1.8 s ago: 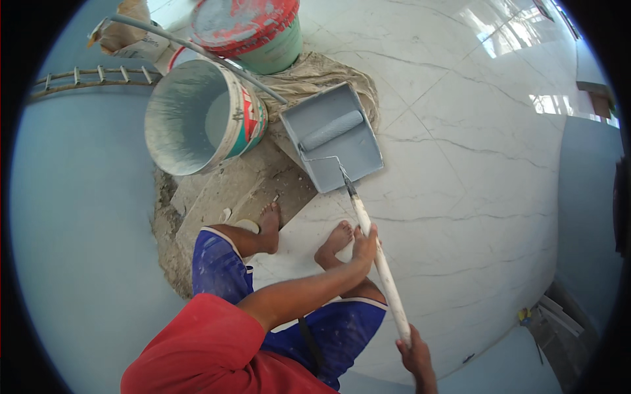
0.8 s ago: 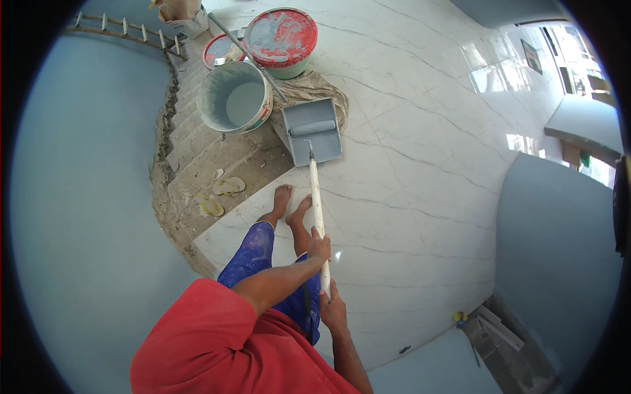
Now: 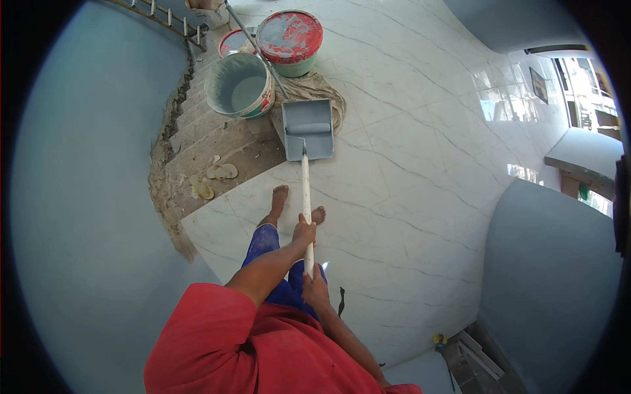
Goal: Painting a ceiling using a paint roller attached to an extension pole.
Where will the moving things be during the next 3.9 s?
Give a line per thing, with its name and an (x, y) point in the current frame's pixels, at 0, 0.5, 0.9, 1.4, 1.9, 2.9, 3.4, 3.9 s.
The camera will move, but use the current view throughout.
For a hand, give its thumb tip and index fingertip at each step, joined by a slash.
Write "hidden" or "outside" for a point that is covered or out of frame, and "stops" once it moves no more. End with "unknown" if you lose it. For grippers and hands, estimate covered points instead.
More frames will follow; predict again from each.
paint roller on white extension pole: (307, 194) (305, 192) (307, 195) (320, 218) (319, 224) (319, 198) (322, 203) (323, 209)
left hand: (314, 222)/(303, 218) (314, 221)/(303, 217) (316, 208)/(309, 203) (331, 239)/(319, 231) (328, 248)/(319, 240) (329, 226)/(318, 217) (331, 231)/(319, 222) (331, 238)/(318, 227)
right hand: (305, 274)/(317, 262) (303, 272)/(315, 260) (308, 263)/(315, 250) (321, 296)/(329, 284) (323, 296)/(327, 286) (327, 270)/(333, 263) (326, 276)/(332, 270) (323, 281)/(329, 276)

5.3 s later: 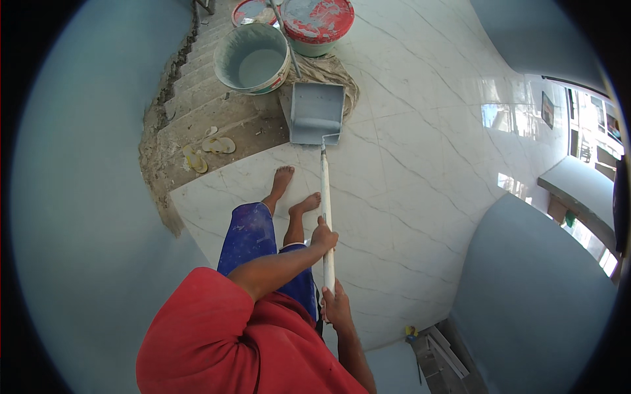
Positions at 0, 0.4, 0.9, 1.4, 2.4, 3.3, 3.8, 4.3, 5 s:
paint roller on white extension pole: (327, 207) (325, 215) (326, 201) (320, 193) (321, 186) (322, 166) (323, 165) (324, 180) (331, 196)
left hand: (333, 234)/(320, 219) (332, 244)/(320, 232) (331, 225)/(319, 215) (325, 220)/(312, 207) (326, 213)/(320, 195) (327, 191)/(317, 181) (326, 193)/(316, 182) (328, 205)/(320, 196) (338, 221)/(326, 211)
right hand: (325, 288)/(328, 280) (327, 296)/(332, 287) (324, 274)/(330, 266) (317, 270)/(322, 263) (316, 261)/(320, 255) (317, 239)/(322, 232) (315, 240)/(322, 234) (321, 258)/(326, 249) (333, 273)/(340, 264)

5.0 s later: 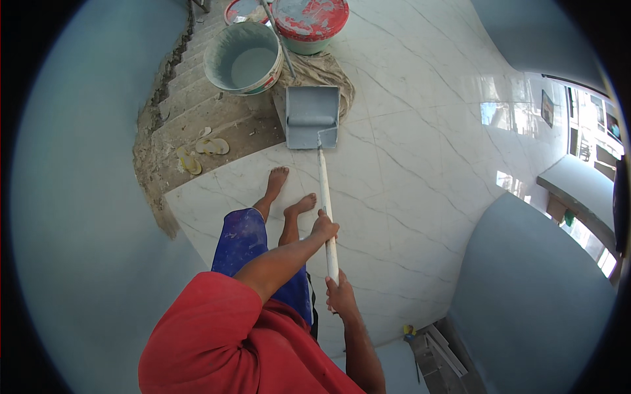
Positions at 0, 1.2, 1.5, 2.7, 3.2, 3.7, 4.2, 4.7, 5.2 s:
paint roller on white extension pole: (326, 200) (323, 197) (325, 188) (327, 190) (323, 208) (313, 216) (315, 213) (315, 202) (313, 204)
left hand: (334, 226)/(322, 215) (330, 224)/(317, 212) (333, 213)/(320, 201) (336, 217)/(323, 206) (332, 235)/(332, 225) (323, 230)/(317, 232) (322, 224)/(320, 228) (324, 211)/(321, 215) (323, 211)/(320, 216)
right hand: (328, 279)/(335, 270) (322, 275)/(328, 267) (325, 268)/(332, 259) (326, 271)/(332, 264) (321, 307)/(329, 289) (311, 300)/(328, 287) (312, 293)/(329, 279) (312, 283)/(330, 268) (311, 282)/(329, 267)

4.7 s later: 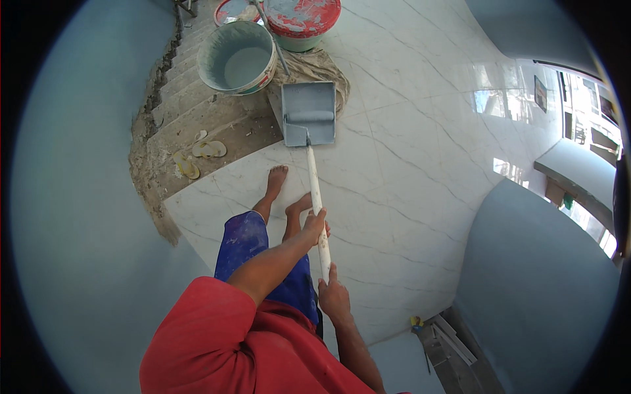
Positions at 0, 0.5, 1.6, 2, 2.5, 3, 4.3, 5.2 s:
paint roller on white extension pole: (317, 197) (315, 199) (315, 222) (313, 211) (311, 210) (309, 208) (311, 187) (326, 212)
left hand: (326, 205)/(323, 209) (324, 205)/(322, 211) (322, 231)/(322, 234) (319, 221)/(317, 225) (318, 218)/(316, 225) (317, 217)/(314, 221) (319, 197)/(316, 204) (332, 221)/(321, 218)
right hand: (320, 280)/(336, 263) (319, 279)/(336, 262) (319, 306)/(334, 287) (315, 295)/(331, 276) (311, 290)/(329, 272) (309, 289)/(326, 272) (310, 275)/(327, 257) (332, 303)/(334, 296)

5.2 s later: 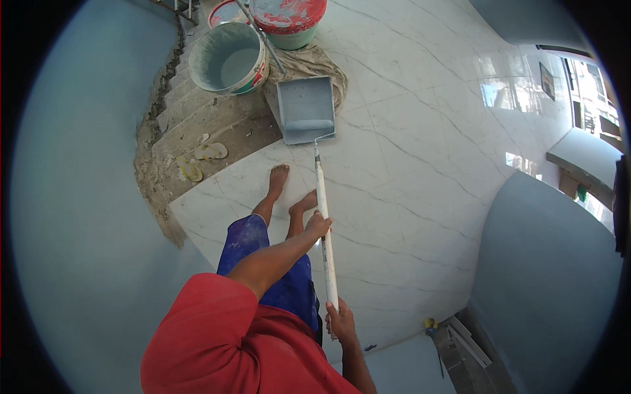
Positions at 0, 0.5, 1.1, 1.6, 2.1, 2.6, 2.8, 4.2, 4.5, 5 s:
paint roller on white extension pole: (323, 209) (318, 185) (306, 173) (323, 173) (324, 203) (315, 195) (327, 197) (312, 207) (314, 211) (312, 192)
left hand: (331, 218)/(320, 216) (325, 193)/(319, 193) (310, 179)/(301, 178) (331, 177)/(322, 176) (331, 210)/(320, 206) (319, 202)/(310, 195) (335, 203)/(325, 202) (319, 213)/(317, 217) (316, 218)/(316, 218) (315, 196)/(317, 198)
right hand: (328, 304)/(332, 297) (323, 276)/(329, 270) (315, 264)/(317, 267) (330, 255)/(333, 261) (335, 289)/(337, 291) (325, 285)/(330, 288) (329, 283)/(336, 284) (324, 308)/(338, 289) (321, 309)/(336, 289) (322, 289)/(336, 266)

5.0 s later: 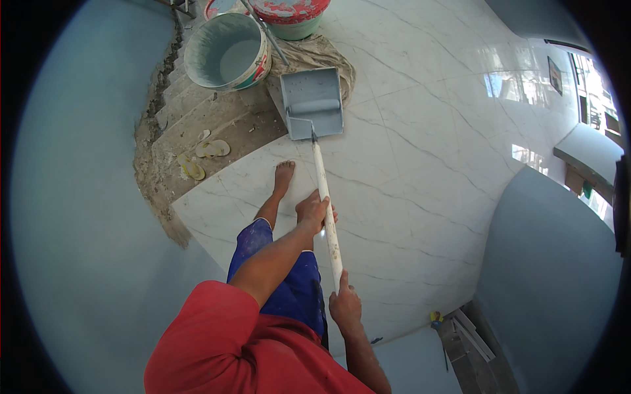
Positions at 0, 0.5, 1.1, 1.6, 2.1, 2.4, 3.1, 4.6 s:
paint roller on white extension pole: (324, 194) (321, 179) (337, 218) (354, 241) (375, 219) (388, 206) (599, 132) (595, 224)
left hand: (327, 197)/(329, 198) (324, 180)/(325, 182) (345, 213)/(341, 214) (362, 222)/(356, 225) (392, 230)/(385, 227) (416, 228)/(410, 219) (587, 207)/(588, 193) (614, 211)/(613, 210)
right hand: (334, 295)/(349, 271) (327, 283)/(343, 259) (350, 334)/(356, 310) (389, 342)/(396, 326) (431, 323)/(441, 314) (446, 289)/(457, 279) (546, 226)/(549, 215) (591, 197)/(588, 201)

